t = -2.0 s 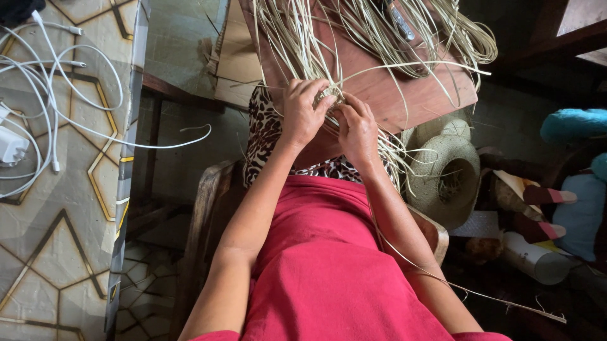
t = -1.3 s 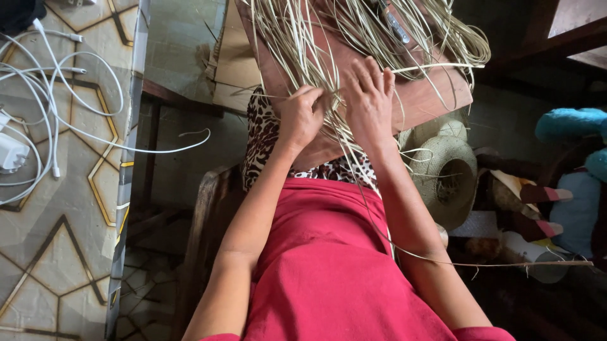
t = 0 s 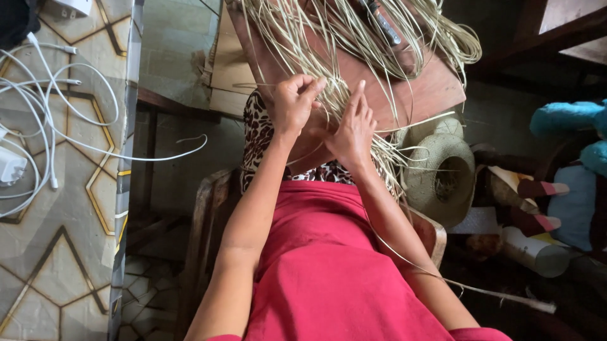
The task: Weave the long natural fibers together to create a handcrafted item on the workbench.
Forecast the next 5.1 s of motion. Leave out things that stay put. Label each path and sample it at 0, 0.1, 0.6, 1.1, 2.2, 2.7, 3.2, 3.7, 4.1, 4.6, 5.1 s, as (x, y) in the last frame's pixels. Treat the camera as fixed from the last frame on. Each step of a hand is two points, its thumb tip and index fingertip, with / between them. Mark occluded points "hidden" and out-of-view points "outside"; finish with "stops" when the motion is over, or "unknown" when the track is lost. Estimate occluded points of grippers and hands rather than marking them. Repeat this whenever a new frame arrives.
partly woven bundle of pale fibers: (334, 93) (335, 92) (340, 95) (334, 95) (319, 94) (315, 90) (318, 92) (318, 99) stops
left hand: (325, 79)/(321, 86) (324, 79)/(321, 85) (300, 84)/(298, 80) (321, 86)/(324, 88) (328, 88)/(318, 104) (329, 91)/(319, 104) (333, 96)/(323, 107) (332, 100)/(322, 110) (336, 104)/(320, 101) (338, 107)/(319, 94) (336, 107)/(319, 92)
right hand: (308, 134)/(364, 81) (327, 121)/(370, 81) (356, 115)/(357, 102) (356, 115)/(352, 88) (365, 127)/(358, 99) (406, 145)/(399, 131) (380, 163)/(398, 124) (340, 152)/(356, 121) (432, 121)/(436, 129) (431, 122)/(433, 118) (485, 92)/(474, 94)

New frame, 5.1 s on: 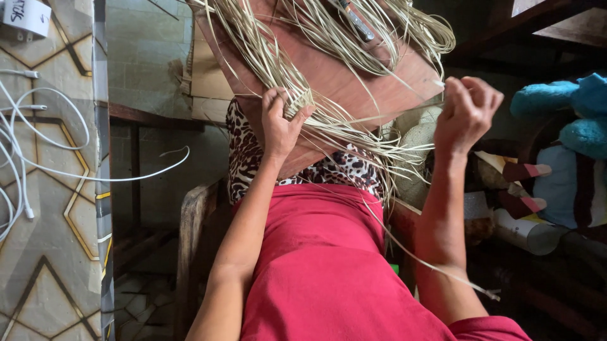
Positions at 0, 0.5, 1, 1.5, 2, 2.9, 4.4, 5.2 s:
partly woven bundle of pale fibers: (298, 99) (299, 101) (308, 95) (322, 91) (322, 91) (322, 91) (322, 91) (303, 91)
single long pale fiber strand: hidden hidden (426, 57) (387, 63) (392, 66) hidden (312, 97) (308, 85)
left hand: (312, 107)/(294, 93) (315, 114)/(292, 91) (306, 110)/(273, 77) (341, 86)/(348, 71) (375, 91)/(395, 60) (379, 86)/(390, 58) (257, 104)/(271, 96) (300, 91)/(295, 88)
right hand: (456, 80)/(447, 83) (476, 59)/(463, 51) (452, 72)/(448, 54) (392, 69)/(392, 63) (386, 76)/(390, 71) unknown

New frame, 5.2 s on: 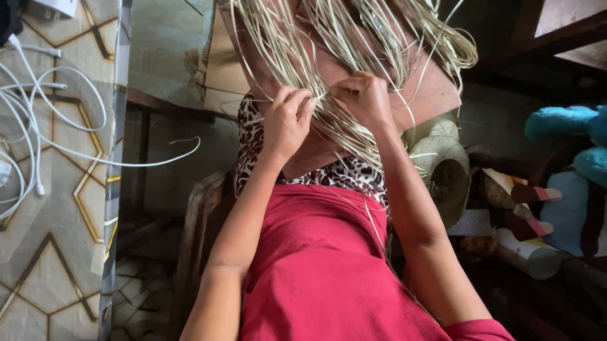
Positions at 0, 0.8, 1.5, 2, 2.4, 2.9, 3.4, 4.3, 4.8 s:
single long pale fiber strand: (322, 96) (312, 103) (328, 88) (331, 85) (355, 68) (346, 81) (345, 82) (351, 82) (362, 76)
left hand: (315, 101)/(310, 97) (306, 112)/(304, 110) (305, 105)/(306, 105) (309, 106)/(310, 115) (311, 110)/(316, 106) (312, 108)/(316, 111) (316, 104)/(320, 105) (320, 100)/(320, 101) (312, 102)/(314, 110)
right hand: (329, 94)/(333, 87) (319, 101)/(320, 97) (365, 69)/(359, 82) (383, 59)/(382, 46) (309, 96)/(312, 98) (316, 117)/(322, 116) (324, 119)/(321, 116) (330, 112)/(329, 110) (324, 89)/(325, 87)

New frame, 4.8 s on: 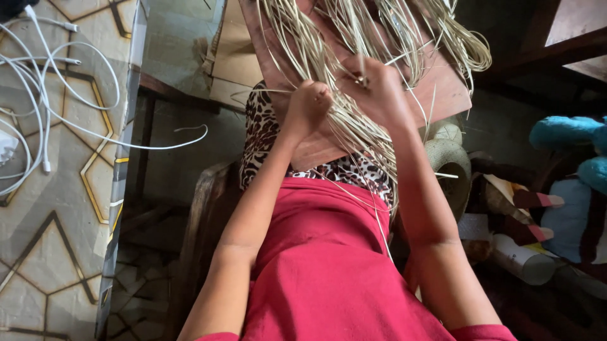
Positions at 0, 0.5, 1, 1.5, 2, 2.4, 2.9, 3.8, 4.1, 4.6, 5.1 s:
single long pale fiber strand: (377, 74) (389, 69) (389, 69) (386, 68) (375, 78) (376, 80) (381, 65) (382, 76) (377, 77) (381, 59) hidden
left hand: (324, 97)/(326, 105) (334, 99)/(331, 107) (336, 99)/(335, 101) (333, 99)/(332, 99) (334, 97)/(332, 98) (336, 96)/(332, 99) (334, 106)/(331, 107) (338, 101)/(330, 106) (336, 98)/(329, 104) (335, 101)/(327, 109) (345, 95)/(339, 102)
right hand: (341, 84)/(341, 82) (343, 81)/(345, 84) (336, 95)/(338, 91) (340, 109)/(345, 105) (340, 110)/(358, 119) (338, 110)/(347, 114) (333, 102)/(350, 109) (351, 113)/(355, 105) (349, 107)/(352, 105) (337, 96)/(351, 103) (336, 91)/(353, 92)

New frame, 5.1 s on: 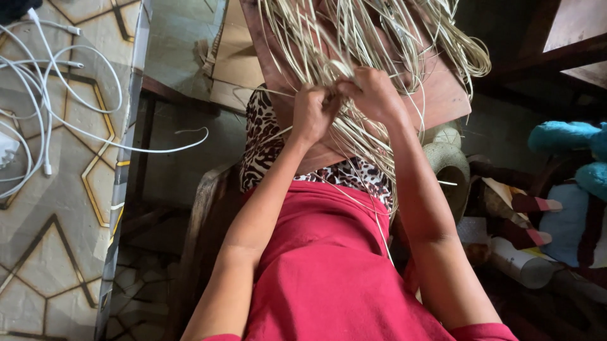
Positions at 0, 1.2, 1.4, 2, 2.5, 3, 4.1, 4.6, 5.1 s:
partly woven bundle of pale fibers: (340, 100) (343, 101) (342, 102) (340, 100) (346, 101) (347, 98) (349, 100) (352, 106) (351, 110)
left hand: (346, 98)/(340, 105) (342, 99)/(336, 104) (342, 104)/(335, 109) (347, 97)/(341, 104) (349, 96)/(345, 109) (345, 100)/(340, 108) (346, 97)/(339, 102) (350, 100)/(350, 98) (353, 96)/(353, 109)
right hand: (337, 94)/(354, 95) (352, 110)/(355, 107) (343, 101)/(351, 106) (341, 86)/(349, 94) (348, 84)/(356, 90) (350, 110)/(363, 98) (355, 115)/(364, 116) (366, 125)/(371, 111) (499, 151)/(548, 99)

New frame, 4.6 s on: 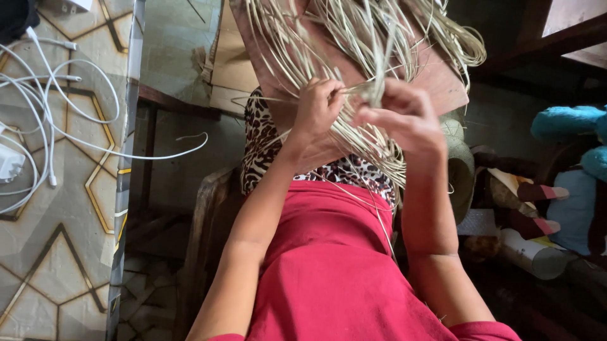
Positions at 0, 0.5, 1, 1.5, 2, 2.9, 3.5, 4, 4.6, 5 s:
partly woven bundle of pale fibers: (341, 104) (341, 108) (337, 103) (332, 106) (328, 114) (330, 111) (329, 108) (329, 103) stops
single long pale fiber strand: hidden hidden hidden hidden hidden hidden (424, 91) (405, 89) (408, 94) (502, 97)
left hand: (342, 98)/(342, 97) (344, 94)/(345, 107) (336, 90)/(335, 89) (332, 91)/(330, 91) (255, 11)/(260, 37) (326, 100)/(319, 106) (322, 98)/(314, 103) (320, 78)/(311, 75) (390, 94)/(413, 68) (397, 101)/(406, 71)
right hand: (353, 121)/(357, 108) (485, 139)/(529, 84) (352, 125)/(352, 108) (323, 128)/(329, 108) (344, 135)/(340, 114) (330, 139)/(345, 117) (439, 104)/(433, 98) (406, 85)/(408, 81) (407, 97)/(412, 98) (581, 125)/(589, 118)

